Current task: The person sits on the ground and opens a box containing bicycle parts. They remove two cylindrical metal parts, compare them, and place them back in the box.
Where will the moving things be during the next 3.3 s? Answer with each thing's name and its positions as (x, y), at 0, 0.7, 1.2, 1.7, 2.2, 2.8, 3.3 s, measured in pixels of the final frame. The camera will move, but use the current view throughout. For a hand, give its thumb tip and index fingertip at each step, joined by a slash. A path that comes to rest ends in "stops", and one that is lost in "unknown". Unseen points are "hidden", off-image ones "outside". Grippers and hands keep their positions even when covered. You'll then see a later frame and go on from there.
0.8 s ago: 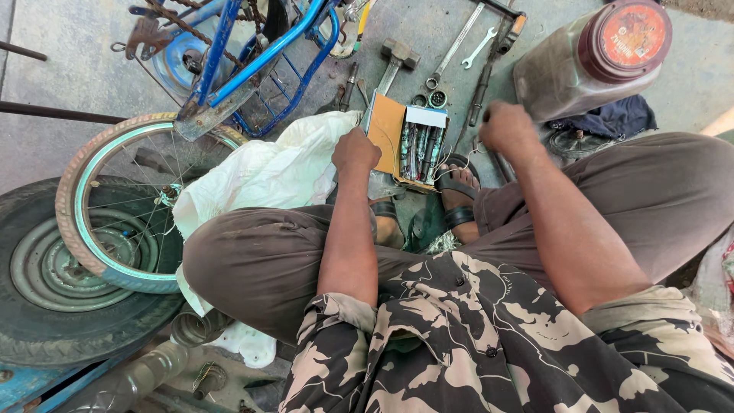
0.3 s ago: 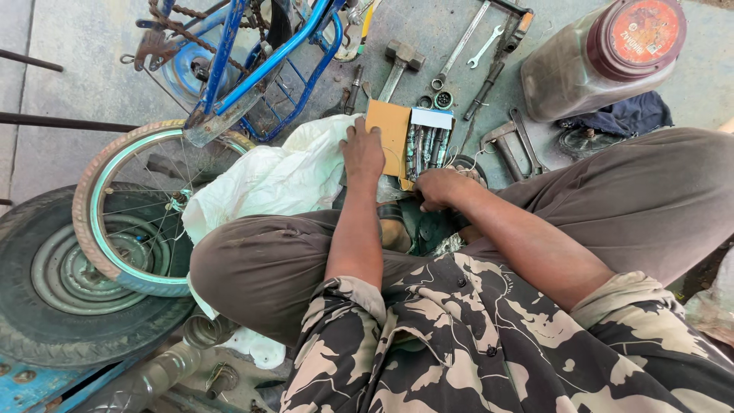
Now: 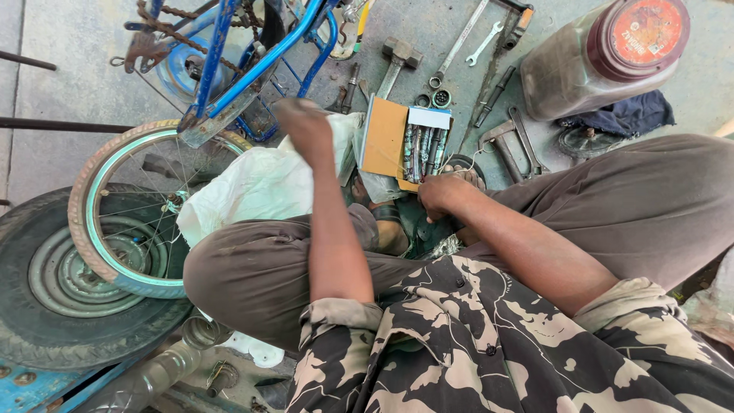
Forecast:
small blue cardboard parts box: (422, 147) (424, 150) (430, 152) (434, 159) (429, 145) (432, 147) (445, 126)
thin pale string: (390, 158) (183, 271) hidden hidden hidden hidden hidden
left hand: (301, 100)/(298, 103) outside/(10, 243) (215, 192)/(177, 155) (425, 151)/(392, 138) (456, 164)/(426, 117) (457, 173)/(440, 119) (468, 146)/(457, 108)
right hand: (432, 222)/(428, 206) (430, 204)/(430, 180) (431, 202)/(436, 175) (438, 228)/(440, 200) (438, 236)/(441, 226) (436, 238)/(436, 215) outside

